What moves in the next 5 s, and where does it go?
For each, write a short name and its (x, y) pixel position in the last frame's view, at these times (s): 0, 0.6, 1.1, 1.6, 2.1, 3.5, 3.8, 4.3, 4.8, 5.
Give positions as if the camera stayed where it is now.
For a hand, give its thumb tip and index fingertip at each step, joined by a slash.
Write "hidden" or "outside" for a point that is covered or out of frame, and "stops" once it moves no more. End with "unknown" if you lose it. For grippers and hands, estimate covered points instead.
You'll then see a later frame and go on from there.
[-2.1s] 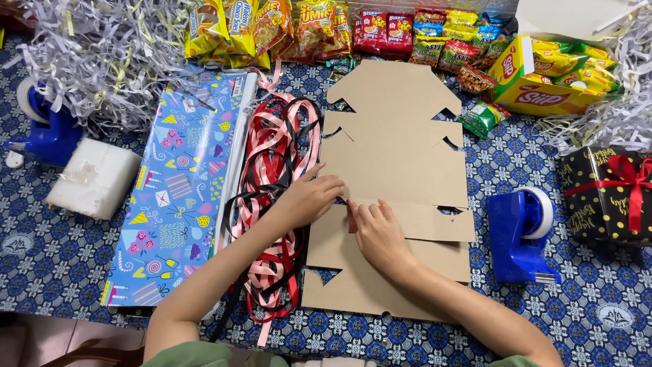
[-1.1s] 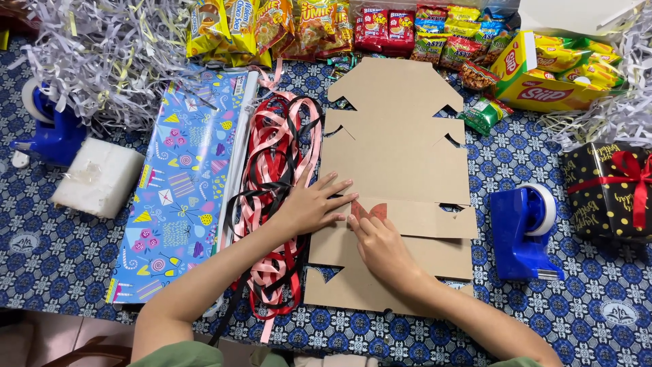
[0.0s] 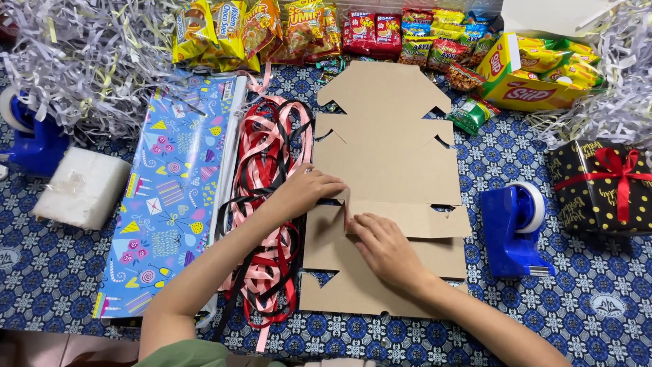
left hand: (327, 190)/(343, 187) (355, 200)/(364, 193) (369, 219)/(380, 194) (372, 216)/(383, 190) (372, 216)/(383, 192) (396, 206)/(418, 188) (396, 205)/(419, 187) (398, 176)/(399, 138) (406, 197)/(415, 165) (403, 202)/(412, 167)
right hand: (356, 243)/(351, 226) (345, 250)/(331, 232) (407, 216)/(407, 197) (437, 200)/(446, 179) (453, 191)/(472, 171) (435, 166)/(435, 162) (433, 166)/(424, 157) (412, 182)/(415, 161) (411, 184)/(410, 175) (412, 184)/(411, 174)

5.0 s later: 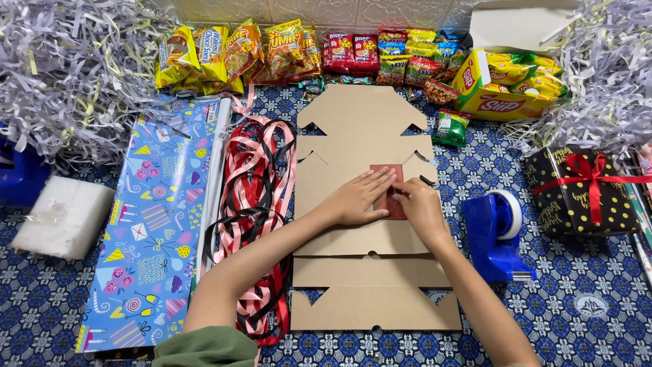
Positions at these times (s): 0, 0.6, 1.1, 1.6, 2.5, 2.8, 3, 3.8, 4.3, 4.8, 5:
left hand: (388, 214)/(395, 180) (386, 214)/(395, 181) (387, 215)/(396, 181) (387, 216)/(396, 182) (387, 216)/(396, 182) (387, 216)/(397, 182) (390, 214)/(398, 175) (391, 222)/(406, 196) (386, 217)/(400, 200) (330, 166)/(318, 165) (312, 176)/(289, 170)
right hand: (396, 196)/(394, 187) (406, 187)/(410, 185) (402, 169)/(409, 170) (400, 179)/(411, 180) (405, 219)/(417, 222) (405, 218)/(414, 221) (402, 219)/(410, 217) (429, 217)/(426, 203) (412, 220)/(397, 204) (402, 219)/(392, 203) (400, 216)/(387, 196)

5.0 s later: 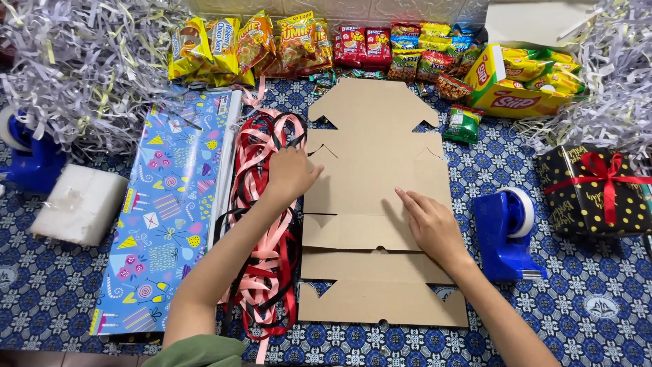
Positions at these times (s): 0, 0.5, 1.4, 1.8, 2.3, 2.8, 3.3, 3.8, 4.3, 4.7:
left hand: (321, 169)/(299, 162) (319, 168)/(300, 170) (330, 187)/(347, 159) (345, 189)/(351, 160) (352, 193)/(355, 169) (342, 193)/(346, 166) (357, 221)/(343, 191) (363, 230)/(342, 197) (365, 228)/(342, 198) (349, 218)/(342, 197)
right hand: (410, 211)/(397, 191) (345, 192)/(350, 167) (343, 189)/(347, 168) (344, 191)/(347, 169) (367, 170)/(372, 145) (363, 180)/(354, 159) (360, 180)/(354, 160) (351, 187)/(338, 170) (346, 182)/(337, 164) (345, 180)/(339, 162)

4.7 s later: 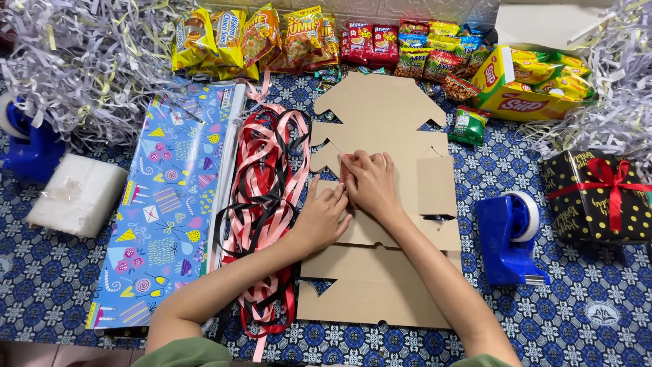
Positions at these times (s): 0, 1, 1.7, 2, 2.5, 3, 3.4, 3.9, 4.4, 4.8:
left hand: (353, 217)/(346, 195) (331, 165)/(349, 158) (333, 172)/(347, 160) (335, 173)/(346, 160) (348, 187)/(348, 160) (350, 188)/(347, 160) (347, 186)/(346, 160) (336, 168)/(345, 160) (337, 155)/(346, 153) (327, 176)/(344, 152)
right hand: (350, 178)/(343, 160) (351, 176)/(342, 171) (331, 208)/(341, 184) (332, 213)/(342, 191) (334, 222)/(343, 199) (326, 236)/(342, 210) (339, 220)/(345, 204) (355, 218)/(374, 190) (338, 235)/(346, 205) (334, 237)/(338, 205)

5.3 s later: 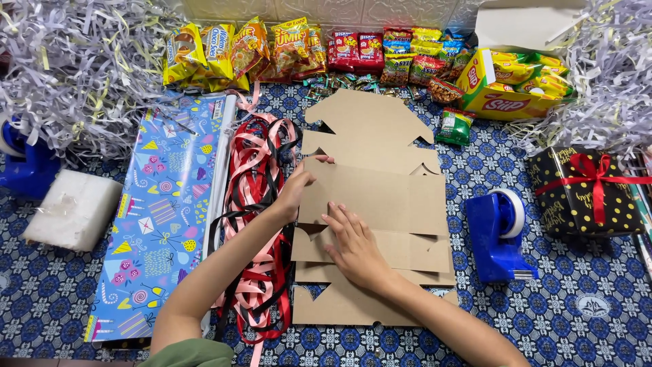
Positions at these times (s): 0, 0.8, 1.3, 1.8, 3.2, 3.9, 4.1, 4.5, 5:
brown cardboard box blank with red printed side: (370, 185) (368, 196) (367, 194) (362, 192) (372, 192) (373, 197) stops
left hand: (313, 180)/(325, 158) (323, 189)/(318, 155) (365, 224)/(368, 196) (362, 222)/(366, 193) (368, 209)/(364, 188) (343, 210)/(341, 197) (332, 210)/(331, 200) (310, 188)/(302, 189) (362, 193)/(365, 172)
right hand: (325, 246)/(323, 217) (360, 271)/(343, 242) (369, 175)/(377, 176) (370, 108)/(377, 92) (368, 181)/(372, 167) (359, 219)/(369, 182) (358, 222)/(369, 184) (363, 210)/(368, 185) (378, 199)/(371, 172)

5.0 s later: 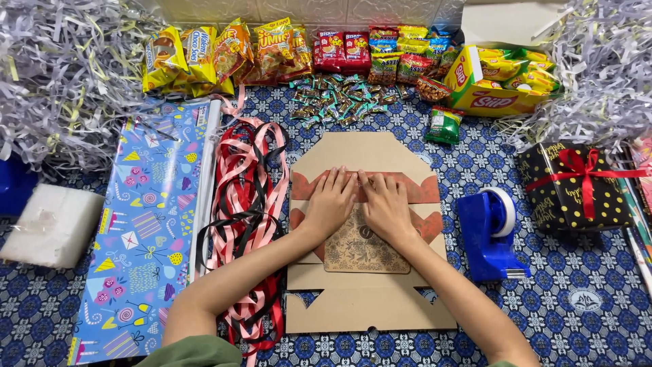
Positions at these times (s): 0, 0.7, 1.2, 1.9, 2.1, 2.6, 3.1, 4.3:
brown cardboard box blank with red printed side: (365, 202) (366, 202) (366, 201) (364, 202) (362, 201) (365, 202) (358, 196) (361, 186)
left hand: (353, 196)/(355, 175) (348, 198)/(343, 174) (350, 201)/(336, 173) (345, 207)/(331, 176) (345, 205)/(329, 175) (337, 186)/(338, 166) (294, 149)/(297, 119) (394, 179)/(388, 152)
right hand: (369, 202)/(361, 175) (375, 195)/(374, 179) (372, 194)/(385, 175) (374, 196)/(390, 170) (370, 204)/(386, 176) (369, 275)/(357, 239) (387, 171)/(387, 161) (420, 149)/(431, 136)

